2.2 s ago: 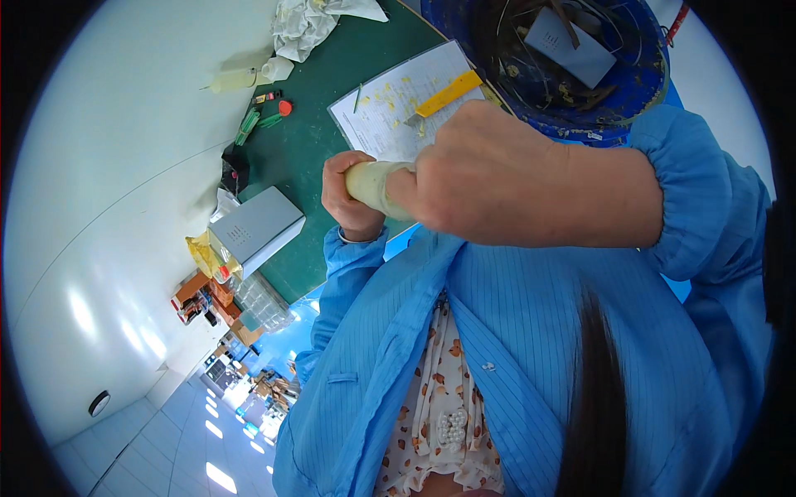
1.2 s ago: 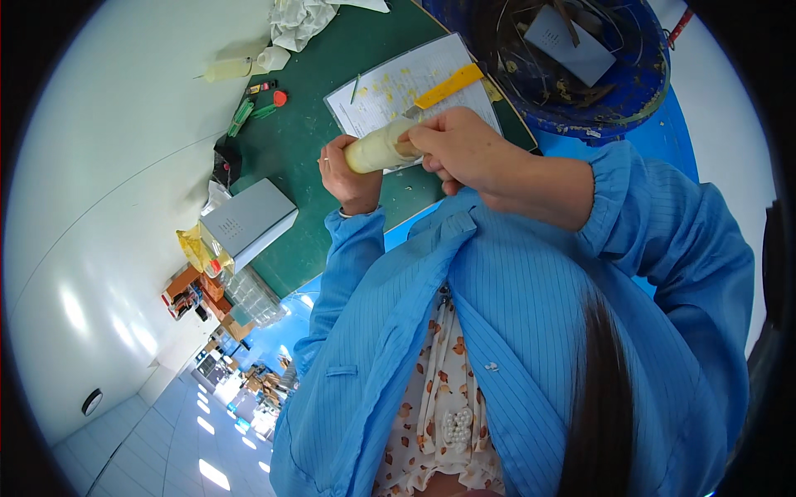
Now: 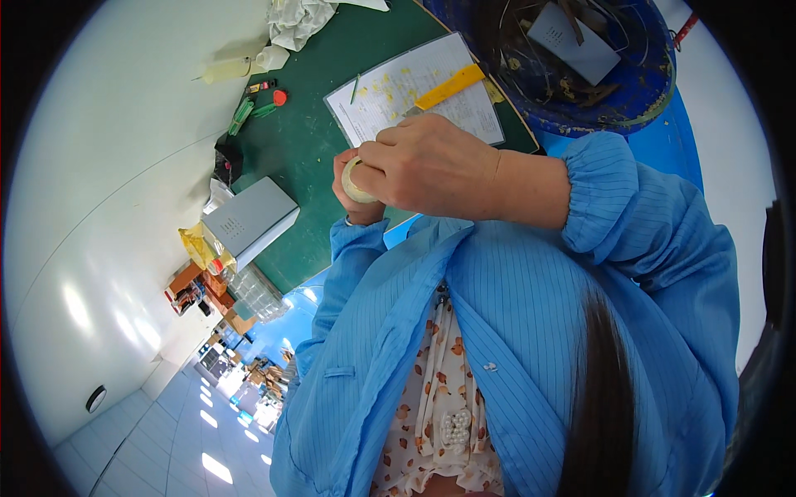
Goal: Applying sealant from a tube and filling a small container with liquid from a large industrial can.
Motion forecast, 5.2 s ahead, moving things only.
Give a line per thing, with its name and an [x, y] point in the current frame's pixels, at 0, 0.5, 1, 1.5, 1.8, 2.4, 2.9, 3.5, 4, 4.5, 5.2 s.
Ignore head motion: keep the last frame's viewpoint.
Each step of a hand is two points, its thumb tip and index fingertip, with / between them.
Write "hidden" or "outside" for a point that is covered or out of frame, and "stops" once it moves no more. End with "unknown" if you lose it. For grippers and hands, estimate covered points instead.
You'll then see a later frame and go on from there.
translucent yellowish plastic glue tube: [354, 181] [348, 180] [353, 185] [345, 197] [345, 198] [350, 183] [349, 170] [345, 176] [357, 175] stops
left hand: [376, 166]/[365, 158] [369, 160]/[357, 151] [373, 164]/[362, 155] [380, 158]/[368, 151] [378, 157]/[364, 150] [376, 161]/[354, 150] [383, 158]/[357, 147] [379, 160]/[356, 149] [382, 159]/[359, 148] [385, 158]/[356, 148] [397, 162]/[369, 150]
right hand: [383, 175]/[384, 175] [387, 168]/[386, 171] [398, 175]/[395, 176] [377, 174]/[378, 176] [380, 172]/[381, 173] [375, 168]/[385, 169] [386, 158]/[391, 162] [382, 170]/[380, 173] [390, 173]/[391, 178] [397, 194]/[403, 190] [403, 189]/[399, 188]

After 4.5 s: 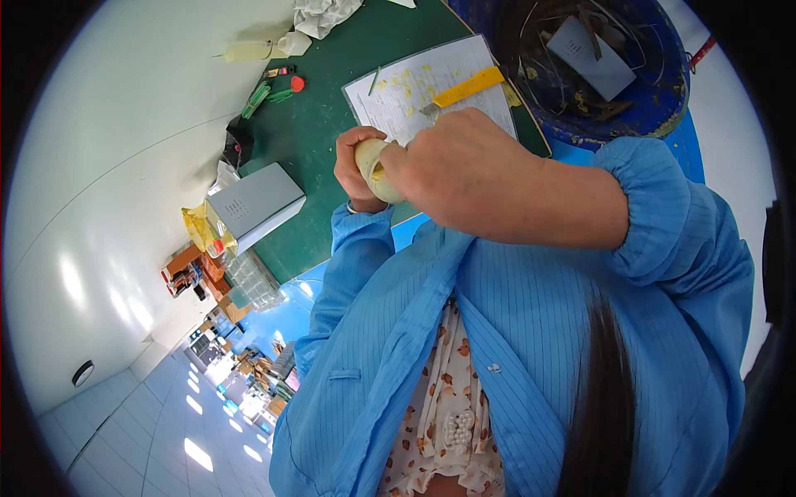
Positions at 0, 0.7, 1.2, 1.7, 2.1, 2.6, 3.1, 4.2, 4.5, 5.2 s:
translucent yellowish plastic glue tube: [373, 166] [371, 163] [370, 174] [391, 170] [388, 170] [397, 161] [396, 151] [395, 155] [405, 126] [410, 118]
wooden-handled knife: hidden hidden hidden [402, 166] [408, 165] [414, 164] [435, 155] [549, 82] [506, 121] [487, 121]
left hand: [400, 150]/[372, 136] [411, 155]/[385, 140] [405, 158]/[381, 146] [407, 156]/[384, 144] [408, 159]/[384, 147] [404, 159]/[384, 147] [389, 155]/[376, 145] [395, 152]/[373, 146] [393, 136]/[378, 125] [384, 129]/[374, 122]
right hand: [413, 179]/[420, 175] [420, 175]/[416, 173] [417, 170]/[409, 170] [444, 163]/[436, 163] [430, 174]/[424, 165] [439, 168]/[441, 154] [479, 143]/[464, 154] [576, 126]/[557, 117] [532, 148]/[510, 146] unknown

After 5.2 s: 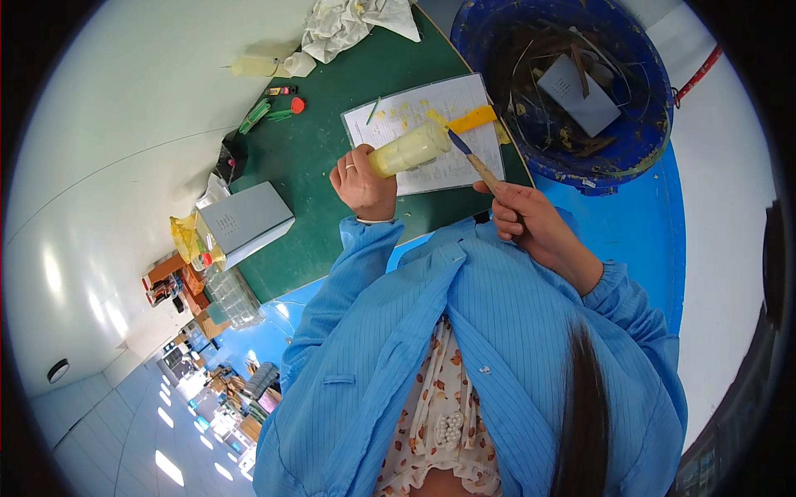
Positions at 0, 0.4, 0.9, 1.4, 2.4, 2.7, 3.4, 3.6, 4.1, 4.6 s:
translucent yellowish plastic glue tube: [405, 150] [405, 154] [408, 158] [418, 158] [370, 173] [348, 193] [346, 194] [347, 195] [346, 202] [333, 218]
wooden-handled knife: [479, 158] [469, 158] [466, 154] [468, 148] [505, 121] [559, 117] [591, 130] [585, 143] hidden hidden
left hand: [379, 159]/[372, 152] [379, 163]/[373, 156] [382, 167]/[376, 161] [394, 175]/[388, 167] [386, 191]/[359, 190] [369, 202]/[345, 210] [362, 203]/[339, 212] [365, 205]/[340, 212] [364, 213]/[340, 215] [352, 228]/[329, 230]

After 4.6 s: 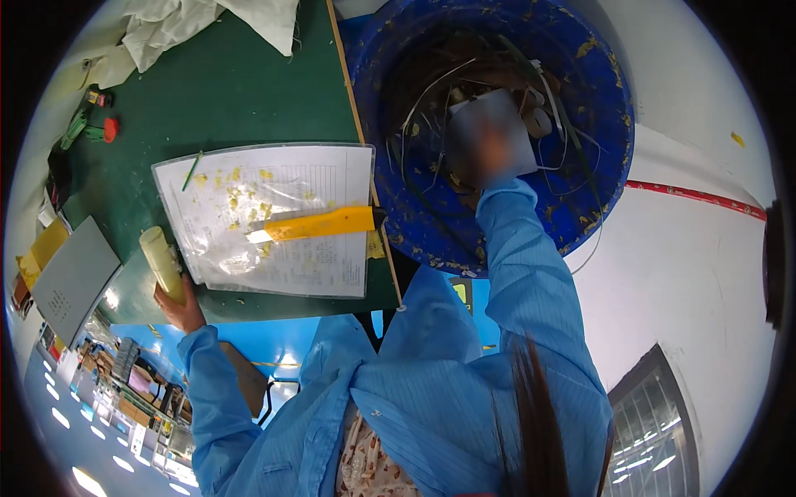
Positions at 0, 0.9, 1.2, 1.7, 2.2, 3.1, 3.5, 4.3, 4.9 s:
translucent yellowish plastic glue tube: [163, 265] [165, 261] [164, 265] [168, 267] [167, 271] [169, 268] [169, 267] [180, 264] [188, 317]
wooden-handled knife: hidden [488, 126] [486, 124] [482, 122] [480, 119] hidden hidden [503, 181] outside
left hand: [184, 277]/[160, 278] [185, 271]/[161, 273] [185, 276]/[161, 277] [187, 278]/[163, 280] [186, 281]/[163, 284] [187, 279]/[163, 281] [188, 278]/[164, 280] [200, 275]/[176, 279] [207, 337]/[179, 322]
right hand: [484, 138]/[480, 110] [490, 129]/[486, 133] [487, 110]/[483, 123] [492, 144]/[488, 152] [493, 129]/[484, 140] [503, 128]/[495, 102] [507, 154]/[498, 125] [516, 189]/[514, 183] [251, 376]/[205, 366]

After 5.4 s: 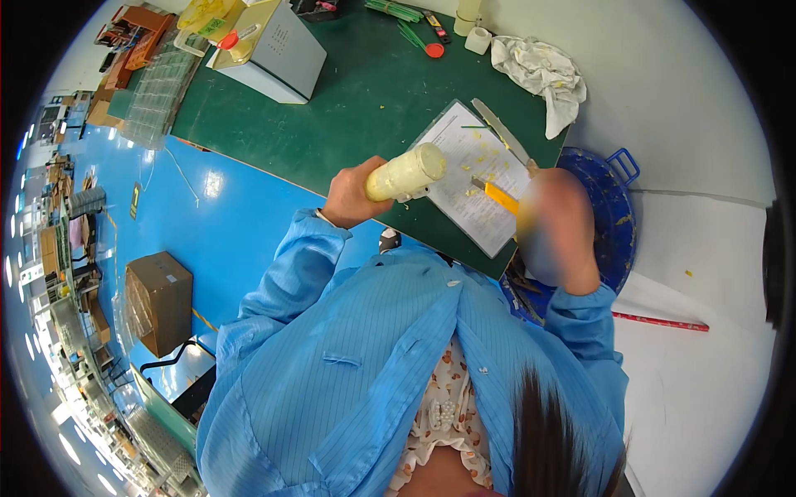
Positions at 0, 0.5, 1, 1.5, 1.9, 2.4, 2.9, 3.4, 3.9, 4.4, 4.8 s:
translucent yellowish plastic glue tube: [403, 174] [406, 194] [394, 207] [382, 211] [379, 214] [392, 224] [401, 236] [396, 231] [383, 225] [361, 230] [338, 213]
wooden-handled knife: [510, 142] [520, 185] [494, 203] [452, 217] stops
thin green stick: [474, 127] [474, 127] [474, 127] [472, 126] [452, 122] [423, 199] [428, 219] [427, 213] [401, 206] [362, 231] [340, 191]
left hand: [386, 202]/[387, 172] [394, 222]/[390, 197] [387, 238]/[380, 212] [381, 242]/[371, 216] [381, 245]/[370, 217] [385, 255]/[380, 225] [392, 266]/[386, 237] [388, 261]/[381, 234] [376, 259]/[373, 227] [352, 256]/[347, 226] [341, 250]/[341, 225]
right hand: [542, 183]/[532, 175] [526, 221]/[519, 214] [490, 220]/[489, 215] [478, 130]/[473, 121] [458, 118]/[453, 112] [432, 194]/[422, 186] [446, 216]/[439, 210] [437, 213]/[437, 202] [412, 207]/[410, 197] [383, 225]/[382, 217] [362, 181]/[361, 178]

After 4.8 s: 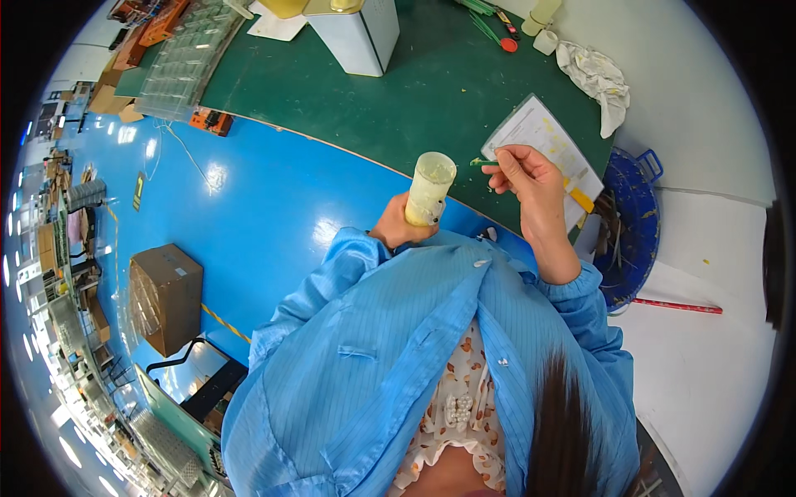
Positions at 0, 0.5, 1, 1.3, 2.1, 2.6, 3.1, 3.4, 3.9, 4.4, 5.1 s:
translucent yellowish plastic glue tube: [429, 191] [431, 172] [405, 171] [374, 176] [291, 153] [286, 152] [302, 132] [301, 112] [288, 169] [313, 186] [319, 182]
thin green stick: [493, 162] [466, 136] [508, 130] [511, 126] hidden hidden hidden hidden hidden hidden hidden
large rectangular metal can: [356, 34] [356, 34] [356, 34] [356, 34] [356, 34] [356, 34] [365, 17] [343, 24] [277, 89] [277, 124] [277, 134]
red can cap: outside outside outside outside outside [440, 85] stops
left hand: [431, 231]/[432, 204] [437, 220]/[441, 196] [422, 209]/[415, 189] [398, 210]/[388, 188] [296, 177]/[291, 152] [296, 174]/[286, 153] [304, 160]/[287, 140] [297, 144]/[280, 126] [282, 193]/[269, 182] [310, 207]/[297, 197] [320, 200]/[304, 189]
right hand: [501, 155]/[495, 153] [483, 138]/[471, 138] [515, 135]/[510, 130] [519, 135]/[525, 135] outside/[429, 5] [415, 32]/[417, 9] [409, 19]/outside [385, 41]/outside [319, 96]/[263, 64] [323, 125]/[267, 126] [331, 117]/[273, 133]

